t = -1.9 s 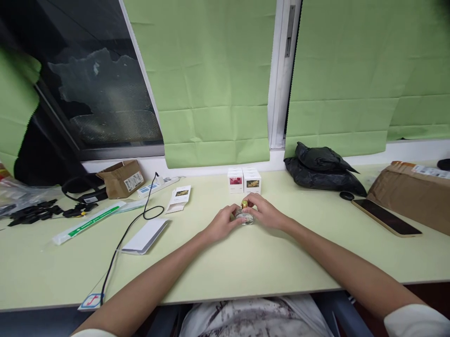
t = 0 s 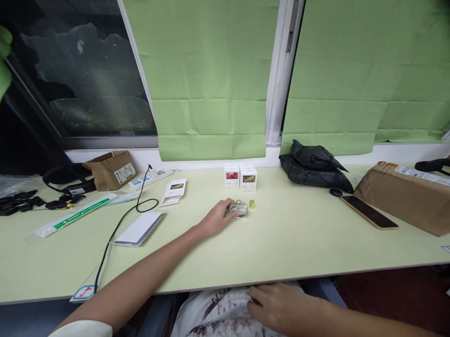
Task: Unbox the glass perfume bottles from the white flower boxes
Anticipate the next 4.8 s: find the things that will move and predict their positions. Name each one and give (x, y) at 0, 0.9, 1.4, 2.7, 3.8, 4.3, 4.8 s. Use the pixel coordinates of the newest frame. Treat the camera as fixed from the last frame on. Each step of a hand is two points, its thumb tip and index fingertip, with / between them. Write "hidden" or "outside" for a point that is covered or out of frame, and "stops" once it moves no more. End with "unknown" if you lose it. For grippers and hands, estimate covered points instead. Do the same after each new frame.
round glass perfume bottle: (238, 210) (235, 205) (235, 204) (289, 181) stops
small gold bottle cap: (252, 204) (252, 204) (252, 204) (252, 204) (252, 203) (269, 193) (280, 184)
left hand: (239, 212)/(236, 209) (237, 208)/(233, 206) (236, 207)/(232, 204) (232, 203)/(233, 199) (232, 205)/(233, 202) stops
right hand: (261, 310)/(260, 315) (258, 196)/(256, 195) (260, 207)/(256, 201) (292, 179)/(292, 176) (254, 208)/(247, 198) (271, 195)/(265, 192) (284, 188)/(279, 186)

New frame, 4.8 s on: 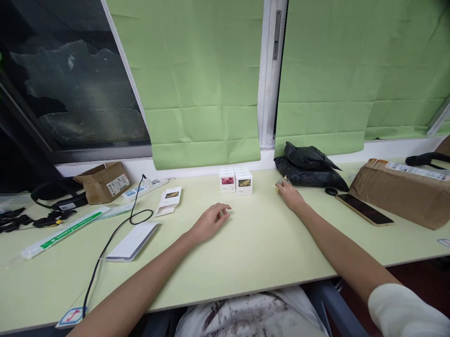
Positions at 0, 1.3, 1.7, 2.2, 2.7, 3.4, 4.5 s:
white box with yellow flower picture: (244, 183) (244, 183) (244, 183) (243, 187) (233, 213) (230, 208) (233, 206)
left hand: (229, 214)/(231, 211) (228, 215)/(231, 213) (229, 216)/(231, 213) (228, 216)/(231, 212) (233, 217)/(232, 207) (226, 210)/(226, 196) (225, 209)/(226, 201)
right hand: (280, 191)/(275, 189) (272, 193)/(271, 191) (253, 192)/(249, 174) (248, 189)/(243, 181) (237, 202)/(231, 201) (239, 203)/(236, 199) (236, 202)/(240, 197)

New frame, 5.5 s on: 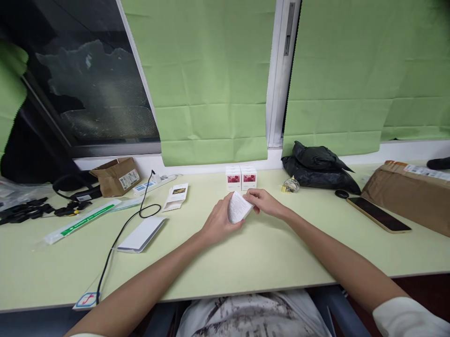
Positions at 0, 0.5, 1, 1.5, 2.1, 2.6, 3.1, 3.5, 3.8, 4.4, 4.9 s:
white box with yellow flower picture: (239, 208) (236, 206) (235, 201) (234, 200) (235, 204) (236, 207) (234, 215) (227, 210) (215, 190) (219, 190) (219, 193)
white cardboard insert: hidden hidden hidden hidden (244, 198) (247, 201) (251, 209) (258, 203) (259, 202) (265, 201) (265, 201)
left hand: (242, 221)/(236, 194) (232, 217)/(237, 194) (235, 215)/(233, 190) (233, 213)/(231, 189) (231, 215)/(234, 191) (233, 219)/(238, 195) (231, 226)/(240, 206) (223, 219)/(228, 198) (218, 198)/(212, 186) (224, 197)/(229, 190) (228, 204)/(230, 194)
right hand: (244, 196)/(249, 203) (245, 204)/(240, 194) (252, 198)/(241, 198) (243, 202)/(248, 202) (249, 195)/(249, 194) (247, 198)/(250, 199) (261, 209)/(262, 208) (272, 203)/(270, 199) (272, 191)/(271, 191) (237, 203)/(240, 202) (238, 201)/(238, 198)

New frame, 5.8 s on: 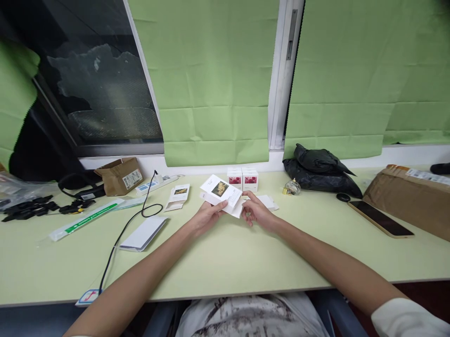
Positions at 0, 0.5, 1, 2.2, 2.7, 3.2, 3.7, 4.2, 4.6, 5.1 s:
white box with yellow flower picture: (221, 193) (224, 192) (224, 192) (179, 199) (164, 196) (161, 198) (156, 200) (161, 197) stops
white cardboard insert: (266, 202) (266, 202) (266, 202) (266, 202) (266, 202) (266, 202) (260, 203) (255, 203) (253, 206) (255, 217)
left hand: (228, 202)/(230, 190) (227, 201)/(231, 193) (225, 198)/(227, 193) (187, 193)/(176, 194) (178, 188)/(165, 188) unknown
right hand: (242, 205)/(239, 198) (235, 213)/(235, 199) (241, 201)/(239, 203) (245, 198)/(243, 196) (247, 198)/(244, 196) (266, 186)/(265, 188) (270, 193)/(270, 194) (264, 191)/(263, 194) (260, 192)/(256, 195) (258, 199)/(254, 199)

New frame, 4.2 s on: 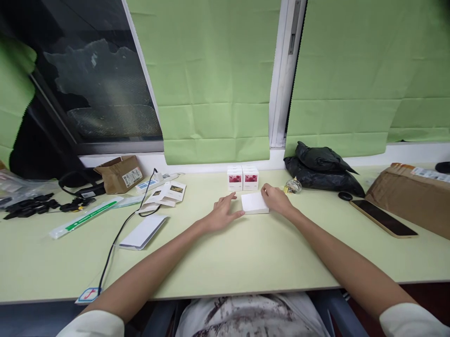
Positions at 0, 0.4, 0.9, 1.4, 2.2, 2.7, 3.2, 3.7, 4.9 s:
white cardboard insert: (255, 203) (252, 208) (254, 220) (252, 223) (242, 207) (240, 195) (246, 198) stops
round glass perfume bottle with gold cap: hidden hidden (249, 206) (250, 204) (265, 194) (266, 196) hidden hidden hidden
left hand: (244, 214)/(238, 193) (242, 217)/(240, 203) (248, 230)/(247, 217) (249, 234)/(249, 228) (237, 215)/(235, 213) (235, 212)/(238, 214) (237, 215)/(244, 216) (227, 200)/(232, 190) (232, 204)/(239, 197)
right hand: (264, 190)/(263, 193) (260, 191)/(257, 194) (258, 198)/(255, 198) (251, 213)/(250, 197) (263, 198)/(268, 189) (264, 202)/(267, 188) (256, 192)/(255, 192) (259, 188)/(258, 189) (259, 188)/(258, 188)

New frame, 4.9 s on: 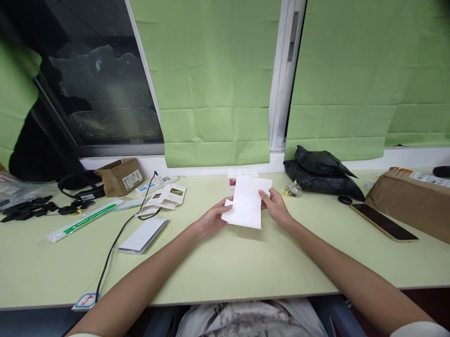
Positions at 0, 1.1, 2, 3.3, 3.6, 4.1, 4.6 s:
white cardboard insert: (246, 202) (244, 202) (244, 208) (240, 207) (240, 206) (236, 203) (236, 200)
left hand: (233, 207)/(240, 199) (234, 207)/(234, 197) (236, 206)/(233, 205) (238, 207)/(239, 202) (237, 205)/(235, 201) (233, 200)/(232, 198) (228, 197)/(234, 196)
right hand: (260, 190)/(258, 191) (256, 195)/(254, 196) (255, 195)/(254, 200) (251, 201)/(247, 194) (252, 200)/(248, 195) (246, 211)/(248, 195) (247, 212)/(248, 207)

